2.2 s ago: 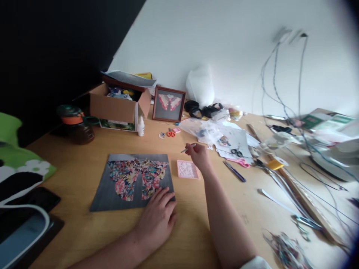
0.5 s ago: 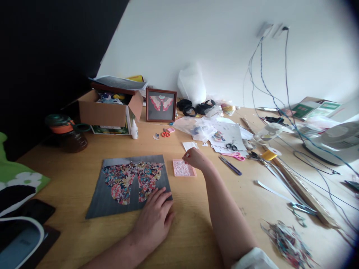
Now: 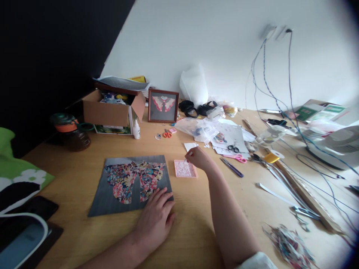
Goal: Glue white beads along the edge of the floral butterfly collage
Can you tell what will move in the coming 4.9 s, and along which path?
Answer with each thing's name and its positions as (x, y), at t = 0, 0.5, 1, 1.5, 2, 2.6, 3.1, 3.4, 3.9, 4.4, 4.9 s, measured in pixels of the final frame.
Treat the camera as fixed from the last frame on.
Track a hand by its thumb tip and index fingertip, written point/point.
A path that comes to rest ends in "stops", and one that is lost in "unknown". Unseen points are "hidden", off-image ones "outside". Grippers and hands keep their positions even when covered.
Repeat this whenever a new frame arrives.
thin bead-picking tool: (188, 155) (170, 154) (167, 155) (166, 155) (166, 156) (166, 156) (166, 155) (166, 156) (186, 149) (188, 156) (188, 156)
right hand: (188, 157)/(186, 160) (166, 157)/(166, 157) (164, 156)/(163, 158) (164, 156)/(163, 158) (164, 156)/(163, 158) (164, 157)/(163, 159) (163, 157)/(163, 159) (164, 157)/(163, 159) (184, 152)/(183, 155) (189, 160)/(188, 163) (189, 160)/(188, 164)

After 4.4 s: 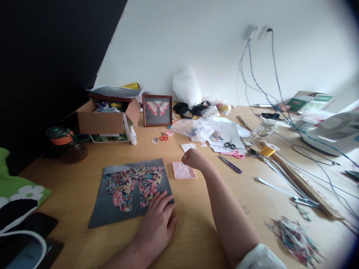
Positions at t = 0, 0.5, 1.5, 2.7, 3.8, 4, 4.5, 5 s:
thin bead-picking tool: (185, 158) (185, 158) (185, 158) (185, 157) (175, 154) (170, 155) (165, 158) (166, 158)
right hand: (187, 161)/(185, 165) (187, 161)/(186, 165) (186, 160)/(184, 164) (186, 159)/(185, 161) (172, 151)/(174, 155) (166, 155)/(168, 161) (162, 158)/(165, 164) (162, 159)/(165, 164)

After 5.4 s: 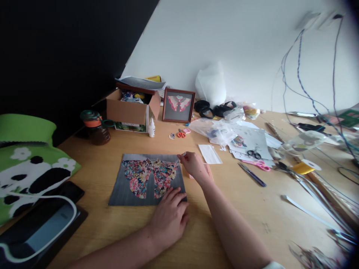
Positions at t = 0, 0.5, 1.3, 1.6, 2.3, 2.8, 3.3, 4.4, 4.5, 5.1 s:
thin bead-picking tool: (182, 155) (182, 156) (182, 156) (182, 156) (180, 156) (186, 154) (203, 156) stops
right hand: (179, 155)/(180, 161) (178, 155)/(180, 161) (178, 155)/(180, 161) (178, 155)/(180, 162) (177, 156)/(179, 162) (183, 152)/(185, 159) (202, 157)/(202, 163) stops

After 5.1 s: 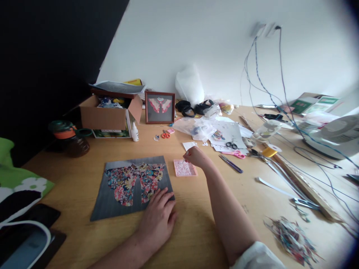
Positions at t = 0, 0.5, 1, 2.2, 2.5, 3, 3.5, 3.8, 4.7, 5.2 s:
thin bead-picking tool: (187, 154) (178, 153) (168, 156) stops
right hand: (187, 157)/(186, 162) (177, 153)/(177, 159) (165, 156)/(167, 161) stops

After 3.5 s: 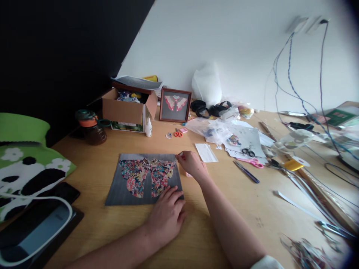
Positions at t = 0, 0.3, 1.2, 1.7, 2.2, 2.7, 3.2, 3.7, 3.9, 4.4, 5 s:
thin bead-picking tool: (180, 155) (180, 155) (180, 155) (179, 155) (180, 155) (199, 153) (199, 155) (198, 155) (198, 155) (198, 156) (196, 152)
right hand: (177, 155)/(178, 160) (177, 155)/(178, 160) (177, 155)/(178, 160) (176, 156)/(177, 160) (176, 155)/(177, 160) (197, 154)/(197, 160) (198, 158)/(198, 164) (197, 158)/(197, 163) (197, 158)/(197, 163) (198, 158)/(196, 163) (196, 154)/(195, 159)

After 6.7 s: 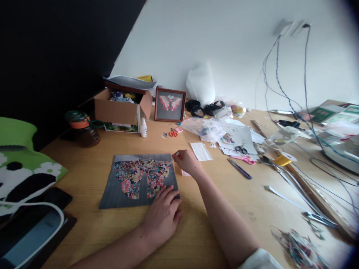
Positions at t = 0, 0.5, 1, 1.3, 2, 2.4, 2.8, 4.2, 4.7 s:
thin bead-picking tool: (176, 155) (176, 155) (176, 155) (176, 155) (176, 155) (176, 154) (176, 155) (185, 152) (201, 154)
right hand: (173, 155)/(175, 159) (173, 155)/(175, 159) (174, 155)/(175, 159) (173, 155)/(175, 159) (174, 156)/(175, 160) (174, 155)/(175, 158) (173, 155)/(174, 158) (183, 152)/(184, 157) (201, 159)/(199, 162)

